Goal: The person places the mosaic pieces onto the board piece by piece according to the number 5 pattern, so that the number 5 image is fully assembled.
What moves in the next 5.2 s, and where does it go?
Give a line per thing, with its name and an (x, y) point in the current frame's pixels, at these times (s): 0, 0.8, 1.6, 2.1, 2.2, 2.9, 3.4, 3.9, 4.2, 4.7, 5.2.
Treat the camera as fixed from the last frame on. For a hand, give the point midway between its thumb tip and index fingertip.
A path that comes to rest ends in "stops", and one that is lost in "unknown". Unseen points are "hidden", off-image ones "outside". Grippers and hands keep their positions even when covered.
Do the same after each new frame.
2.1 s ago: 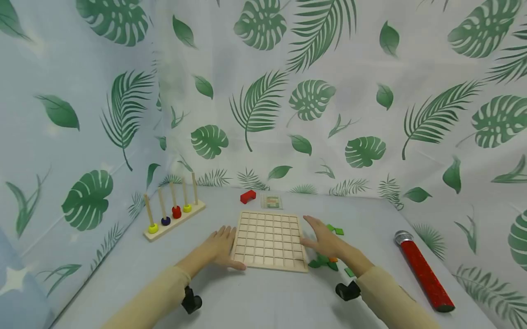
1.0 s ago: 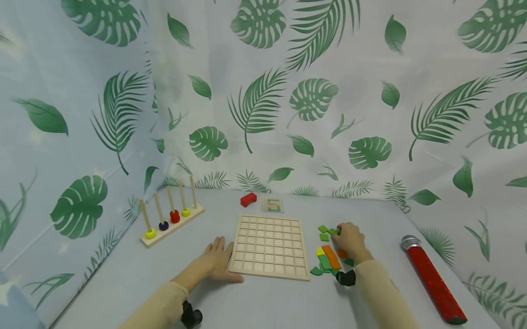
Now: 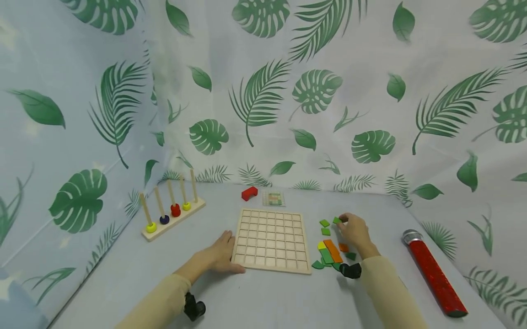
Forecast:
light green square tile: (337, 221) (299, 218) (287, 222) stops
light green square tile: (345, 230) (345, 230) (345, 230) (345, 230) (345, 230) (345, 230) (345, 230) (344, 231) (345, 229) (327, 221) (300, 219)
right hand: (347, 221) (310, 218) (297, 222) (298, 221) (301, 219) (343, 222) (355, 229) (355, 231) (355, 228) (336, 220) (310, 218)

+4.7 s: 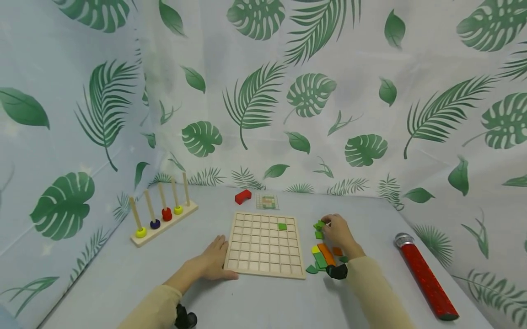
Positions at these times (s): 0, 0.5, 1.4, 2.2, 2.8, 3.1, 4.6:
light green square tile: (321, 224) (294, 223) (273, 225) stops
right hand: (330, 223) (304, 221) (282, 224) (282, 225) (291, 219) (302, 218) (331, 226)

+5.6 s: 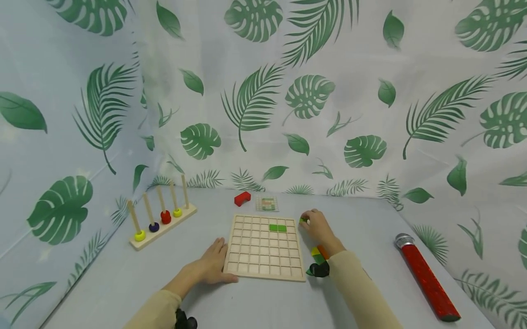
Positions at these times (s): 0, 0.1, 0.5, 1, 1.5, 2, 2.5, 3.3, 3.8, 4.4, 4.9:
light green square tile: (304, 222) (299, 221) (280, 223) (266, 225) stops
right hand: (309, 221) (307, 220) (286, 223) (272, 226) (270, 226) (271, 226) (273, 225) (308, 224) (327, 233) (351, 256) (354, 260)

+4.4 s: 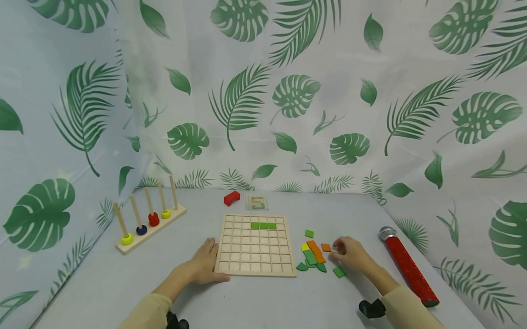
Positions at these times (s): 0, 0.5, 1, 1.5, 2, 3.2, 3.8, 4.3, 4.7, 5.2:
dark green quarter-circle tile: (336, 255) (337, 254) (338, 255) (336, 253) (324, 238) (271, 225) (252, 224) (247, 224) stops
right hand: (339, 250) (342, 254) (343, 253) (343, 251) (331, 236) (278, 224) (259, 222) (254, 222) stops

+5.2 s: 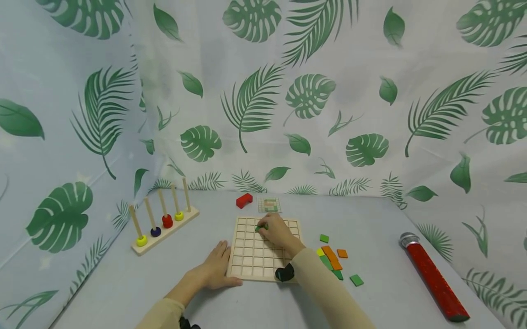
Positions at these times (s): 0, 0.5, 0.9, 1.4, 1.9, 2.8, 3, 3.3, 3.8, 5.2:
orange square tile: (342, 253) (342, 253) (342, 253) (342, 253) (342, 253) (342, 253) (342, 253) (342, 253) (342, 245) (280, 230)
right hand: (267, 227) (280, 221) (302, 223) (330, 230) (337, 232) (353, 254) (355, 253) (352, 254) (350, 244) (286, 231)

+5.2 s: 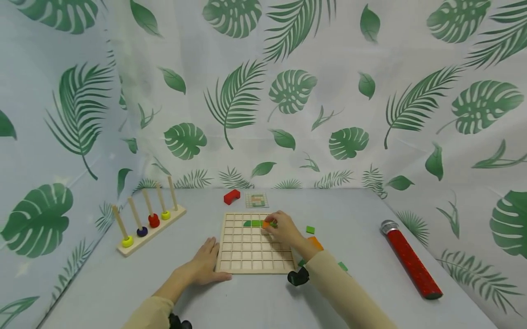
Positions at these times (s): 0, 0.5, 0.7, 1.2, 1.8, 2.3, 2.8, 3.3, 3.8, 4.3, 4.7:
orange square tile: (267, 224) (250, 229) stops
right hand: (273, 225) (258, 228) (256, 228) (255, 228) (257, 226) (277, 224) (310, 226) (328, 233) (324, 239) (323, 238) (325, 232)

